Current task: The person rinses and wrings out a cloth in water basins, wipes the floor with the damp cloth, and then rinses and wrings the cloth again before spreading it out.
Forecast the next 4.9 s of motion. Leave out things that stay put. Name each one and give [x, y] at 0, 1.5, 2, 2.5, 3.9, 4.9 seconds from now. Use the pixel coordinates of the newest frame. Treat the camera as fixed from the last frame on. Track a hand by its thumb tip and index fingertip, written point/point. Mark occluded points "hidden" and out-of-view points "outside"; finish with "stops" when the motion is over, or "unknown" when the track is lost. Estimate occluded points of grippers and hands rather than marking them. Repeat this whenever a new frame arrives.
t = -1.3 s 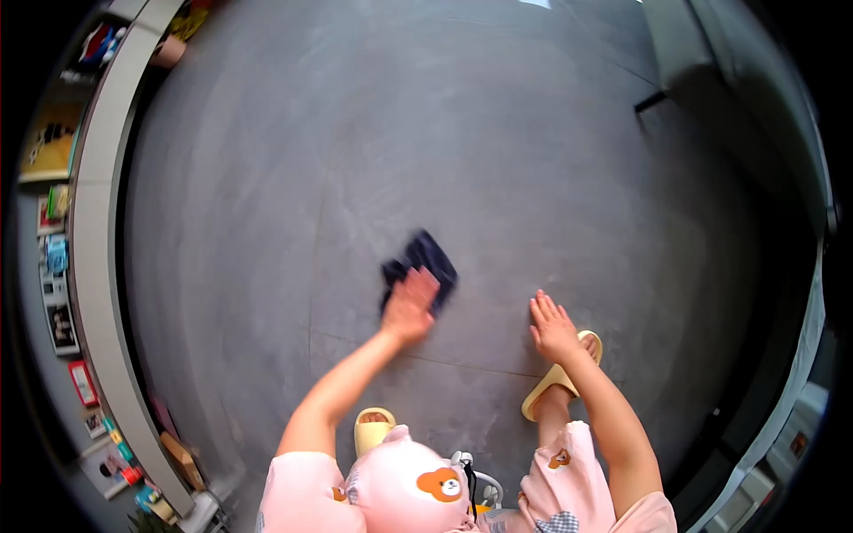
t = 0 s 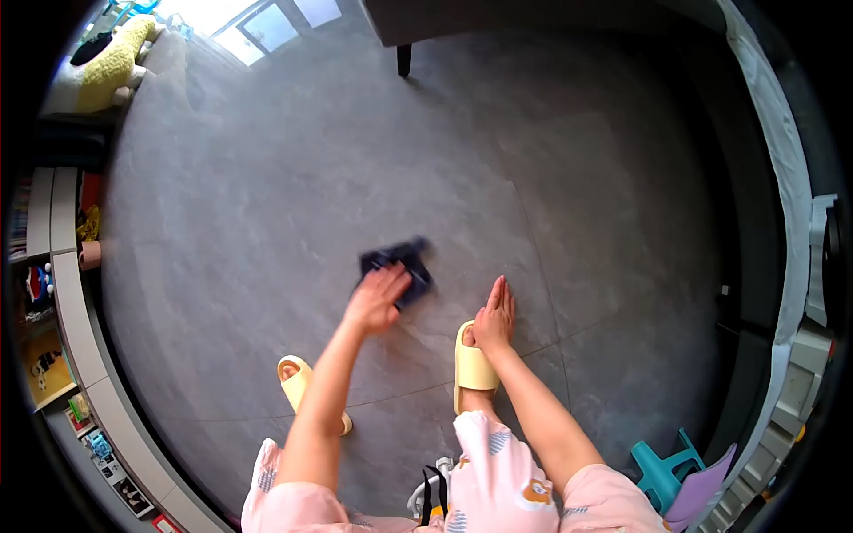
dark navy cloth: [397, 272] [432, 173] [526, 221] [549, 245] [563, 218] [587, 205]
left hand: [393, 309]/[407, 274] [442, 205]/[437, 167] [523, 247]/[525, 220] [521, 252]/[531, 240] [466, 225]/[477, 223] [465, 210]/[476, 203]
right hand: [486, 305]/[500, 276] [523, 283]/[527, 262] [525, 252]/[533, 234] [530, 262]/[559, 244] [548, 239]/[560, 218] [569, 220]/[584, 201]

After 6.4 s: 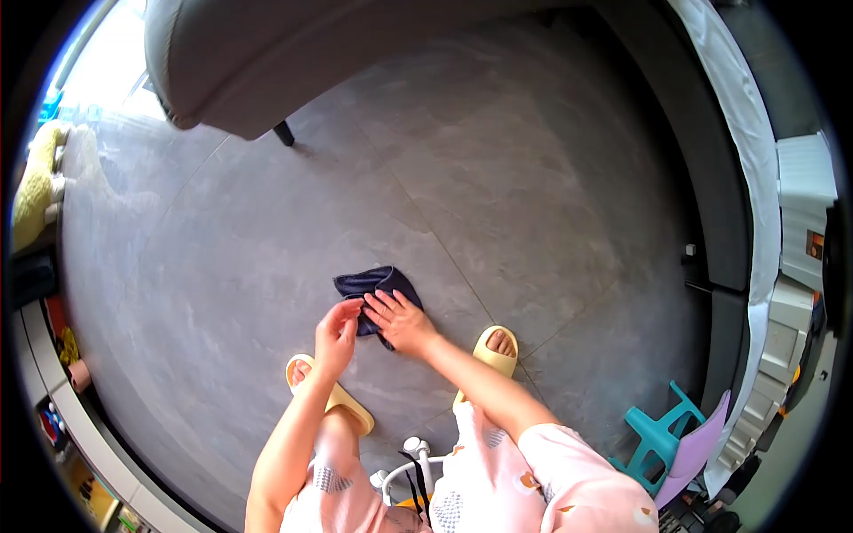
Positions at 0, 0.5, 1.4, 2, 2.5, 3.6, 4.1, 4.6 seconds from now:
dark navy cloth: [378, 300] [554, 243] [349, 305] [219, 355] [274, 251] [217, 428] [245, 440] [256, 408]
left hand: [354, 317]/[360, 302] [330, 345]/[335, 330] [369, 330]/[356, 303] [242, 351]/[223, 339] [298, 271]/[287, 248] [228, 422]/[213, 421] [261, 444]/[246, 435] [280, 417]/[264, 402]
right hand: [384, 328]/[369, 309] [545, 254]/[551, 232] [401, 328]/[389, 310] [347, 314]/[345, 283] [347, 318]/[345, 291] [275, 357]/[261, 336] [265, 360]/[247, 344] [229, 338]/[219, 328]

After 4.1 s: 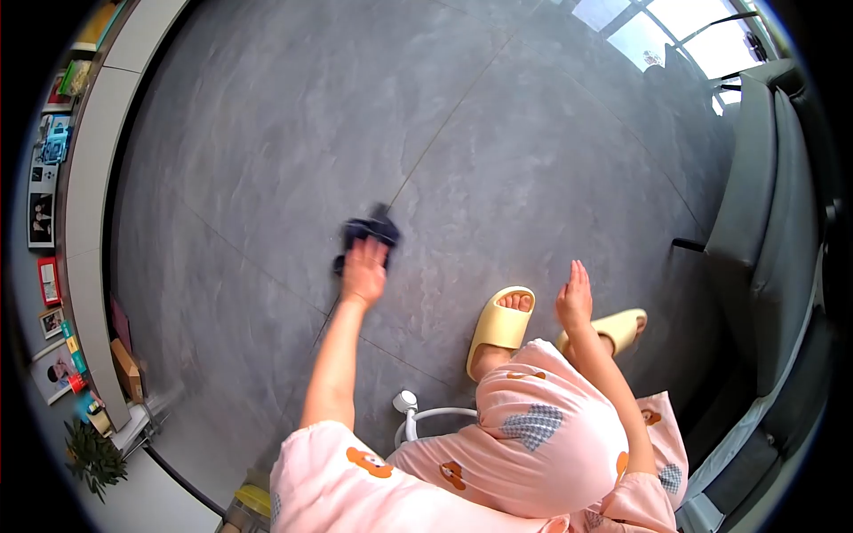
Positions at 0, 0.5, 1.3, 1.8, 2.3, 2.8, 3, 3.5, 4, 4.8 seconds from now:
dark navy cloth: [368, 241] [454, 259] [484, 171] [473, 61] [587, 152] [590, 187] [615, 262] [613, 109] [655, 202] [490, 53]
left hand: [380, 268]/[382, 243] [463, 294]/[473, 270] [467, 192]/[495, 192] [483, 84]/[482, 60] [575, 170]/[597, 163] [580, 217]/[595, 208] [604, 275]/[612, 280] [605, 124]/[621, 115] [645, 224]/[661, 218] [513, 69]/[501, 50]
right hand: [568, 285]/[575, 262] [609, 265]/[607, 246] [600, 221]/[594, 212] [614, 233]/[610, 217] [615, 243]/[614, 224] [636, 256]/[636, 255] [647, 268]/[646, 268] [642, 250]/[644, 241] [626, 254]/[636, 237] [632, 231]/[639, 211]

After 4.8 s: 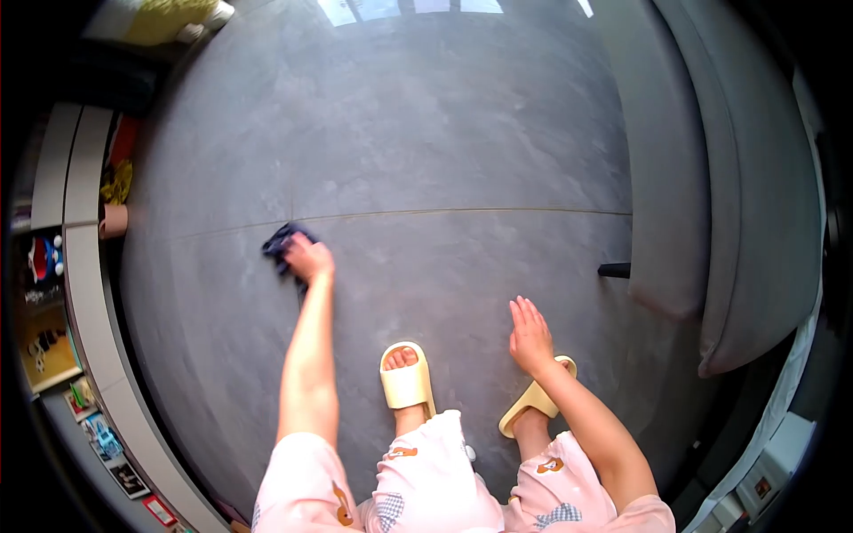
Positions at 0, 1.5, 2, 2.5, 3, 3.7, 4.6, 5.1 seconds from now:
dark navy cloth: [289, 252] [284, 337] [303, 265] [281, 177] [487, 177] [361, 145] [507, 216] [467, 95]
left hand: [317, 245]/[298, 234] [301, 336]/[283, 325] [313, 293]/[320, 265] [303, 177]/[282, 165] [485, 211]/[501, 188] [379, 174]/[376, 145] [486, 237]/[510, 235] [466, 130]/[486, 106]
right hand: [517, 332]/[515, 303] [443, 257]/[432, 245] [439, 206]/[427, 200] [465, 194]/[451, 184] [507, 209]/[504, 202] [487, 215]/[480, 206] [539, 252]/[543, 234] [523, 189]/[524, 174]

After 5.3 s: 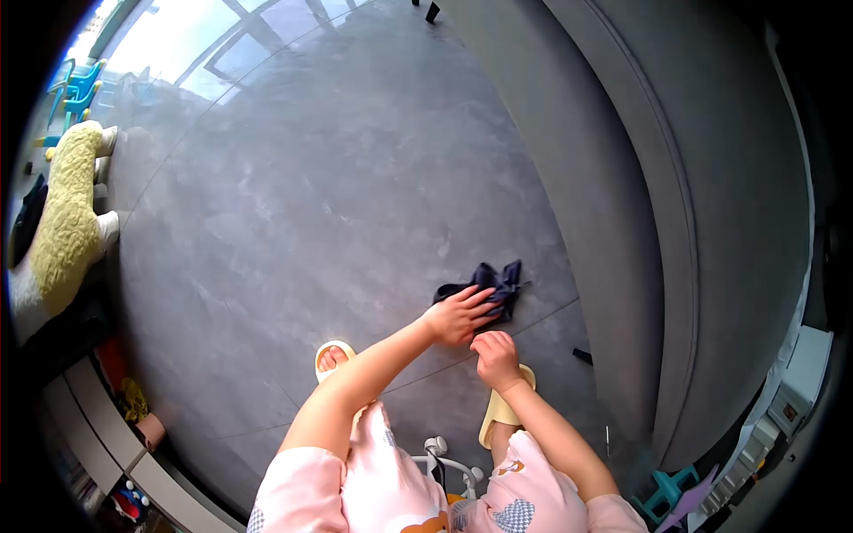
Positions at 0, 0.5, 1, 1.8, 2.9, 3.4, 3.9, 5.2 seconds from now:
dark navy cloth: [482, 294] [288, 192] [422, 253] [335, 274] [268, 308] [280, 241] [277, 148] [340, 47]
left hand: [474, 335]/[498, 314] [305, 213]/[296, 182] [443, 294]/[441, 258] [364, 306]/[352, 274] [281, 325]/[274, 304] [306, 271]/[297, 239] [290, 176]/[286, 145] [356, 61]/[351, 39]
right hand: [481, 351]/[476, 347] [447, 297]/[450, 260] [471, 300]/[455, 262] [388, 322]/[375, 287] [322, 301]/[304, 274] [338, 234]/[332, 235] [399, 193]/[391, 182] [351, 157]/[339, 132]

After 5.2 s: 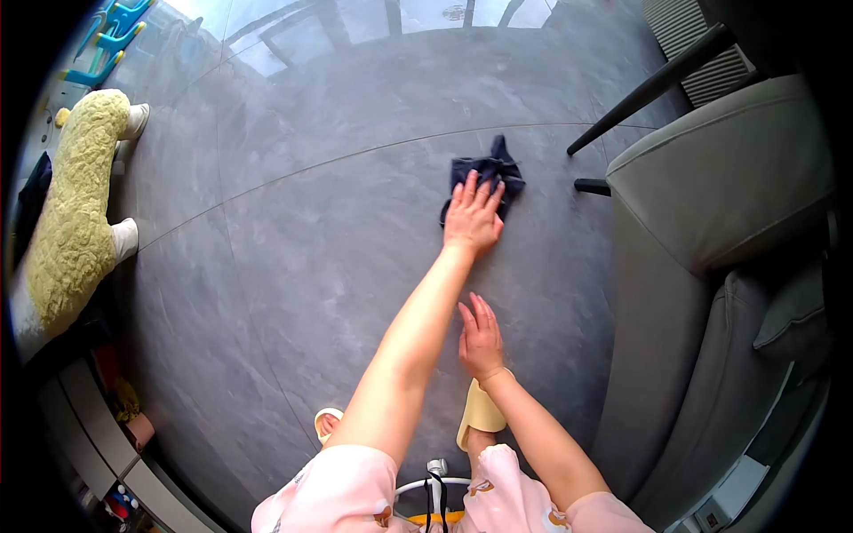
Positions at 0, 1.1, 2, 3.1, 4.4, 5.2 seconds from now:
dark navy cloth: [484, 184] [251, 296] [200, 286] [272, 448] [317, 491] [321, 527]
left hand: [498, 214]/[501, 181] [277, 312]/[254, 291] [220, 292]/[201, 277] [295, 455]/[272, 447] [335, 491]/[320, 485] [322, 519]/[315, 522]
right hand: [467, 331]/[464, 303] [401, 323]/[403, 288] [316, 363]/[310, 332] [315, 423]/[310, 400] [329, 483]/[318, 466] [346, 491]/[335, 478]

